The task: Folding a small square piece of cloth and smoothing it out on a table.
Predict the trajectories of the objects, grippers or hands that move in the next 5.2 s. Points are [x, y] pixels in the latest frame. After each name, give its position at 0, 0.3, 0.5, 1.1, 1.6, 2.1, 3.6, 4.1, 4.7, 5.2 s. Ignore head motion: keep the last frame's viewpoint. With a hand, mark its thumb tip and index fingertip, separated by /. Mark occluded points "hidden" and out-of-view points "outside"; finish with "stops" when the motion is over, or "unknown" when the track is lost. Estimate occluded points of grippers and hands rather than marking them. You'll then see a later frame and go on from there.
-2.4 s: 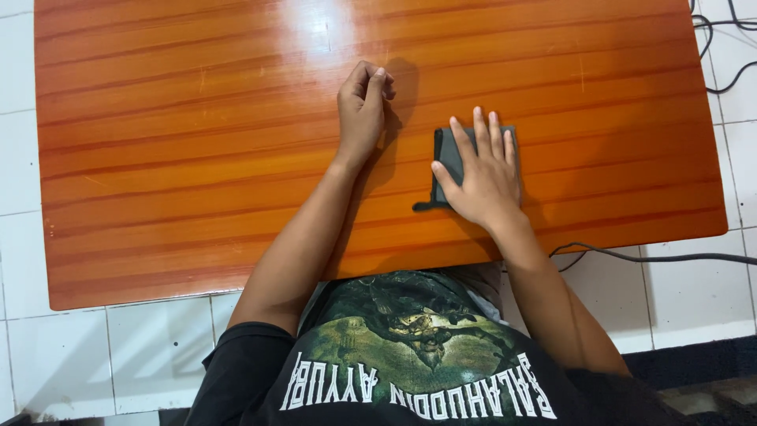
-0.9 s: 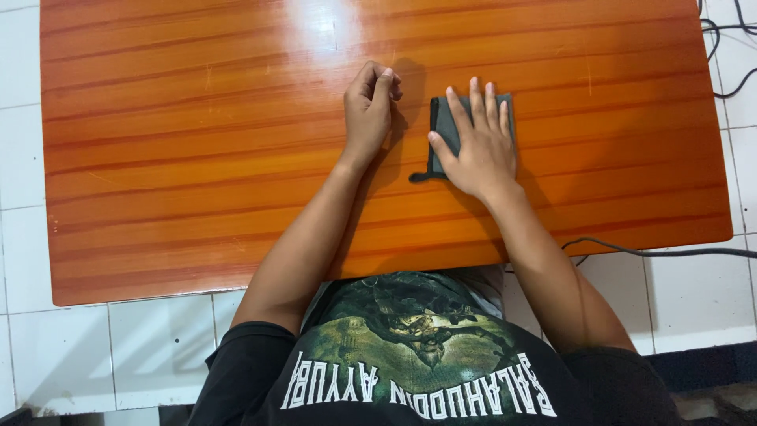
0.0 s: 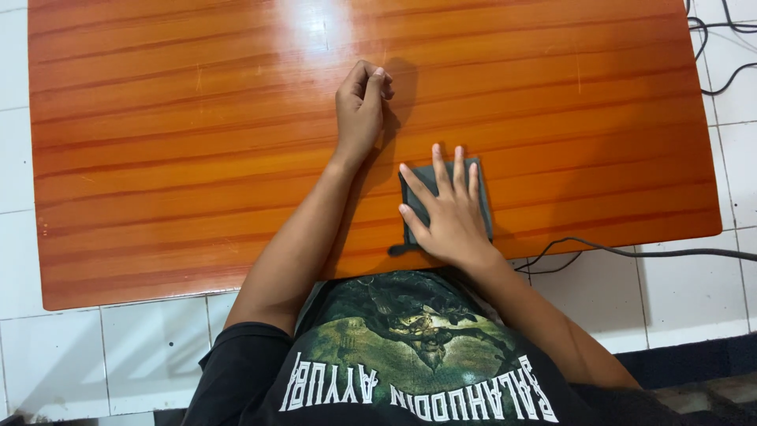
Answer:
folded gray cloth with black trim: [445, 204] [437, 148] [448, 127] [516, 146] [520, 211] [452, 183] [426, 220] [428, 150] [426, 113] [430, 115]
right hand: [403, 210]/[402, 167] [396, 157]/[397, 113] [407, 133]/[412, 90] [477, 149]/[488, 105] [480, 219]/[493, 172] [402, 201]/[410, 146] [396, 237]/[393, 192] [394, 159]/[396, 118] [392, 121]/[395, 77] [393, 126]/[399, 83]

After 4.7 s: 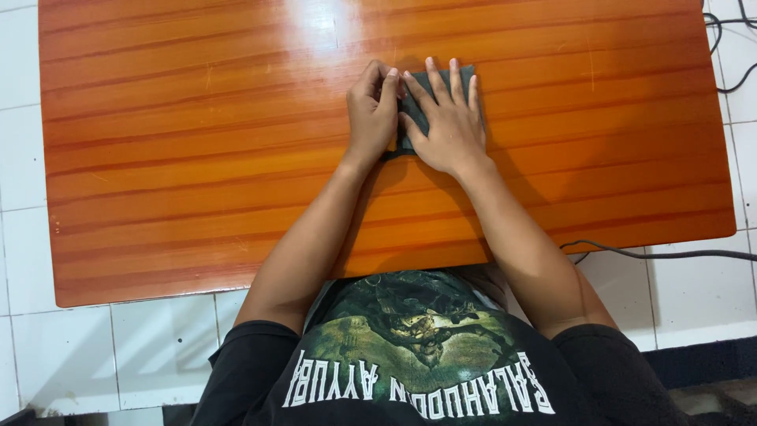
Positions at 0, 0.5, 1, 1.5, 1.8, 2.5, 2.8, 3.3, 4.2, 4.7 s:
folded gray cloth with black trim: [438, 110] [442, 112] [447, 149] [459, 204] [461, 217] [463, 150] [469, 109] [473, 124] [451, 217] [435, 138]
right hand: [403, 118]/[407, 73] [404, 123]/[410, 79] [409, 163]/[415, 116] [420, 227]/[426, 175] [424, 241]/[427, 189] [422, 167]/[431, 116] [428, 124]/[441, 72] [434, 136]/[449, 88] [409, 238]/[411, 189] [401, 142]/[401, 106]

